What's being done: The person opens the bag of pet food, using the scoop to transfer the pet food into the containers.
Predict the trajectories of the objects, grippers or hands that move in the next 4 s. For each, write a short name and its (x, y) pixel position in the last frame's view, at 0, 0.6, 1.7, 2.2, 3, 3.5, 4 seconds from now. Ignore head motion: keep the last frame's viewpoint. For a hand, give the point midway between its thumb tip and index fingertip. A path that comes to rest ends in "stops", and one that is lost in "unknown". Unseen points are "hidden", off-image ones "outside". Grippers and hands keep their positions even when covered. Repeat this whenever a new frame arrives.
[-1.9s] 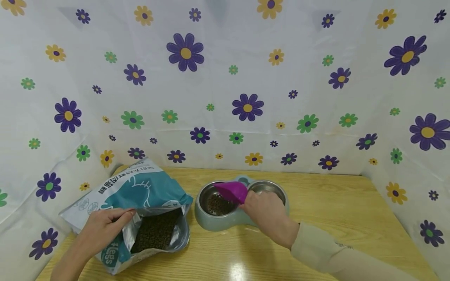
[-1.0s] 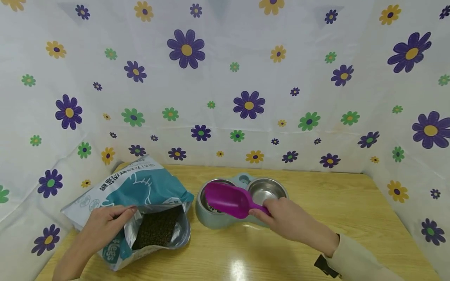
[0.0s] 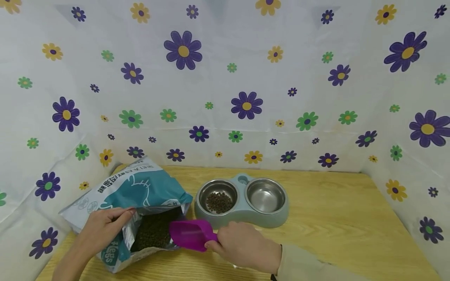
purple plastic scoop: (197, 235) (182, 233) (180, 234) (184, 236) (224, 208) (240, 198) (240, 195)
right hand: (211, 241) (194, 237) (202, 242) (208, 246) (243, 222) (257, 212) (256, 206)

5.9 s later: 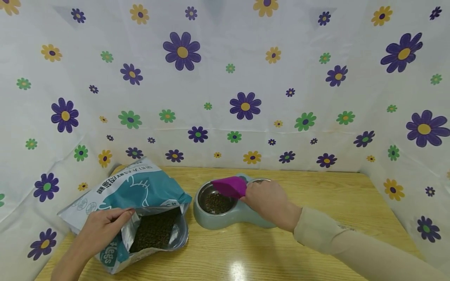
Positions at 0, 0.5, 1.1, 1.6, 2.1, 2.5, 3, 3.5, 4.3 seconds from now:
purple plastic scoop: (233, 187) (234, 193) (237, 193) (224, 217) (207, 236) (189, 236) (191, 234) (188, 232) (180, 231)
right hand: (241, 198) (242, 204) (250, 207) (248, 225) (233, 238) (210, 236) (204, 235) (200, 233) (194, 232)

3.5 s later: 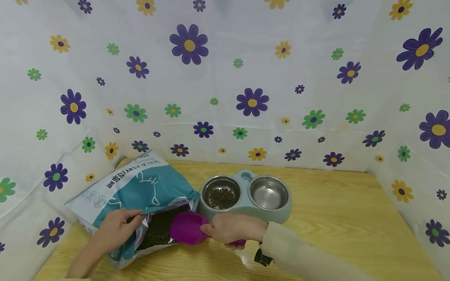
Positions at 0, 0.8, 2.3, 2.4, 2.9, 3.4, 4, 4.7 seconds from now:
purple plastic scoop: (193, 229) (185, 227) (187, 231) (189, 231) (224, 219) (245, 191) (240, 188) (240, 188)
left hand: (143, 208) (136, 197) stops
right hand: (205, 230) (199, 228) (211, 239) (215, 239) (245, 227) (261, 206) (253, 200) (248, 199)

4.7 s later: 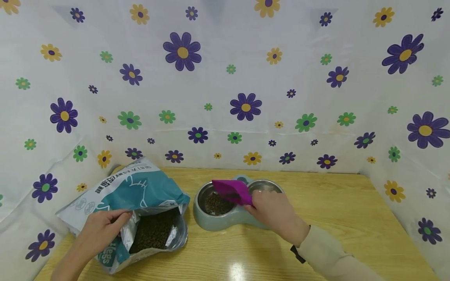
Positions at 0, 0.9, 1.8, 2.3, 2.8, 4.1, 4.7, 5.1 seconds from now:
purple plastic scoop: (236, 192) (223, 206) (172, 226) (169, 227) (180, 229) (180, 239) (196, 225) (225, 212)
right hand: (244, 204) (242, 216) (189, 230) (190, 228) (193, 247) (203, 247) (222, 237) (247, 224)

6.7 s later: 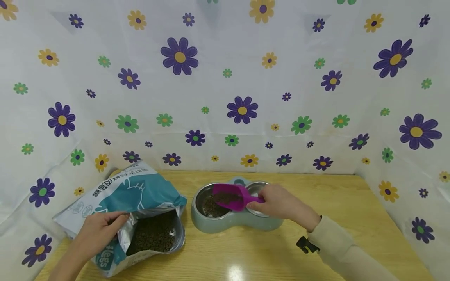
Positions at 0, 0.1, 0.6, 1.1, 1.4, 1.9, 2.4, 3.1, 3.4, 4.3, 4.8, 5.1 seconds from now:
purple plastic scoop: (234, 197) (234, 197) (233, 193) (233, 192) (232, 190) (209, 227) (190, 237) (178, 236) (174, 236) (170, 237) (173, 242) (176, 244)
right hand: (247, 204) (245, 205) (241, 202) (244, 203) (247, 206) (235, 234) (210, 237) (195, 233) (193, 235) (193, 241) (199, 247) (203, 250)

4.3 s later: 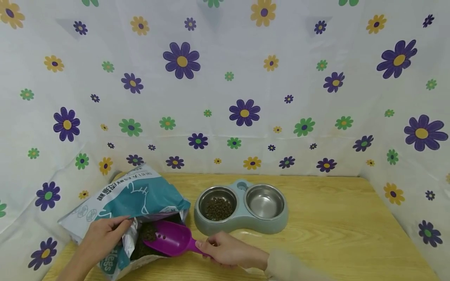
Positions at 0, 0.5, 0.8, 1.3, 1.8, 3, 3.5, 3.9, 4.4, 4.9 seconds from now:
purple plastic scoop: (174, 240) (177, 245) (179, 247) (192, 234) (233, 213) (284, 199) (282, 201) stops
right hand: (196, 244) (202, 251) (206, 253) (220, 245) (256, 229) (295, 216) (293, 215) stops

